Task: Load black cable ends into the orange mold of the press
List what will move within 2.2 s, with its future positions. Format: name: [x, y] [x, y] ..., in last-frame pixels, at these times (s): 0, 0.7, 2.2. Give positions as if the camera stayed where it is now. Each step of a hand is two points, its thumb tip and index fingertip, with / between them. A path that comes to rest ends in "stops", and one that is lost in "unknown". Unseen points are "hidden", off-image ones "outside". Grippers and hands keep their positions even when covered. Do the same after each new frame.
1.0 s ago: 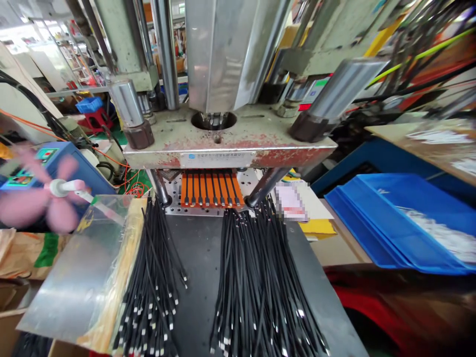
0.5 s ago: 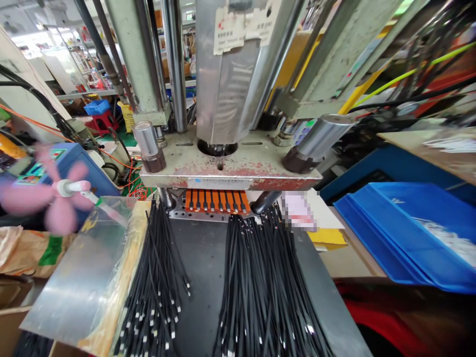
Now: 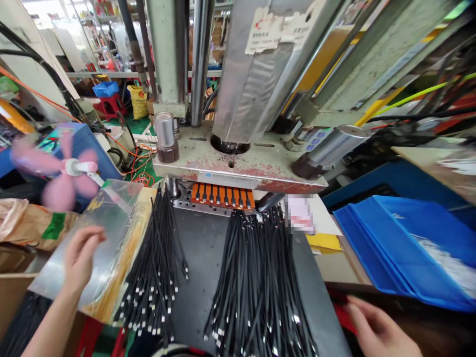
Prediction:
black cable with metal connector: hidden [253, 286] [184, 233]
left hand: [97, 240]/[103, 233] [162, 195]/[160, 198] [166, 189]/[158, 199]
right hand: [351, 296]/[349, 296] [260, 242]/[262, 248] [185, 258]/[192, 270]

